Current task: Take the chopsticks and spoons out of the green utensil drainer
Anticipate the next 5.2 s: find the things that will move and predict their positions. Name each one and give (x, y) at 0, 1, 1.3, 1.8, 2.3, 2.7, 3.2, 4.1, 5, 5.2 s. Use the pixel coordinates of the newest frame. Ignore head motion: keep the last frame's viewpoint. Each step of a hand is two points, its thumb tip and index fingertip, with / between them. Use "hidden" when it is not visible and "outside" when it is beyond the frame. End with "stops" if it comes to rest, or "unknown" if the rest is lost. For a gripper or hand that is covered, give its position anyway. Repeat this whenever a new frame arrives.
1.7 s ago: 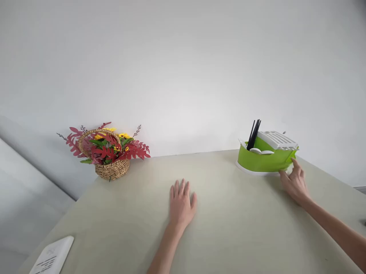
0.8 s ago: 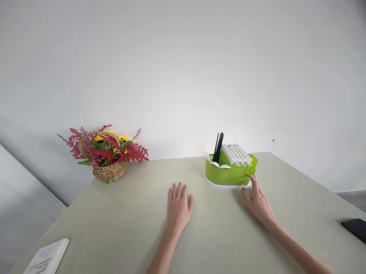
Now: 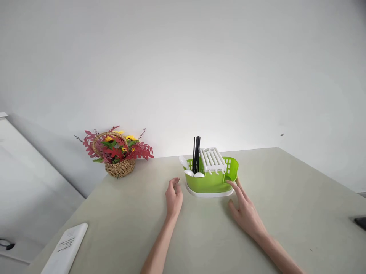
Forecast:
green utensil drainer: (211, 177) (226, 186) stops
bunch of black chopsticks: (196, 156) (224, 159) (228, 155) (162, 155) (145, 205) (131, 243) (138, 240) hidden hidden hidden
left hand: (178, 185)/(179, 180) (206, 141)/(201, 147) (196, 130)/(199, 141) (146, 121)/(151, 123) unknown
right hand: (232, 201)/(228, 182) (240, 195)/(243, 180) (241, 195)/(241, 182) (241, 197)/(241, 185) (240, 196)/(239, 186) (240, 196)/(239, 188) (237, 202)/(235, 192) (240, 202)/(240, 186) (239, 206)/(235, 185) (238, 206)/(234, 186)

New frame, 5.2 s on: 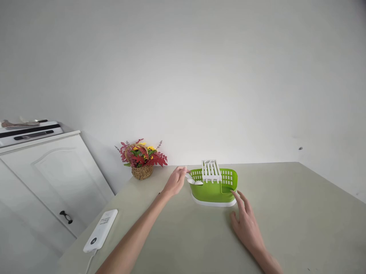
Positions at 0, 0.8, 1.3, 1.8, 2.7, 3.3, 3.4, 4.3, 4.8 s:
bunch of white spoons: (193, 180) (196, 188) (200, 187) (194, 183) (183, 160) (167, 164) (164, 164) (163, 210) (165, 213)
left hand: (186, 168)/(191, 172) (207, 195)/(199, 190) (206, 189)/(200, 189) (199, 178)/(195, 178) (178, 144)/(177, 150) (159, 144)/(158, 156) (155, 147)/(157, 159) (173, 187)/(164, 198) (176, 193)/(167, 203)

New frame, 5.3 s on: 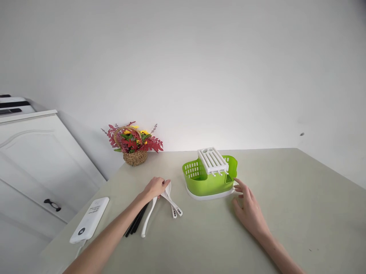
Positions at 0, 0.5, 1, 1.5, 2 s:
green utensil drainer: (210, 177) (210, 177) (210, 177) (212, 179) (174, 162)
left hand: (172, 180)/(165, 191) (172, 182)/(165, 188) (174, 165)/(171, 167) (233, 172)/(231, 159) (174, 156)/(176, 144)
right hand: (236, 198)/(234, 180) (236, 198)/(235, 180) (236, 197)/(234, 179) (238, 198)/(236, 185) (237, 199)/(240, 185)

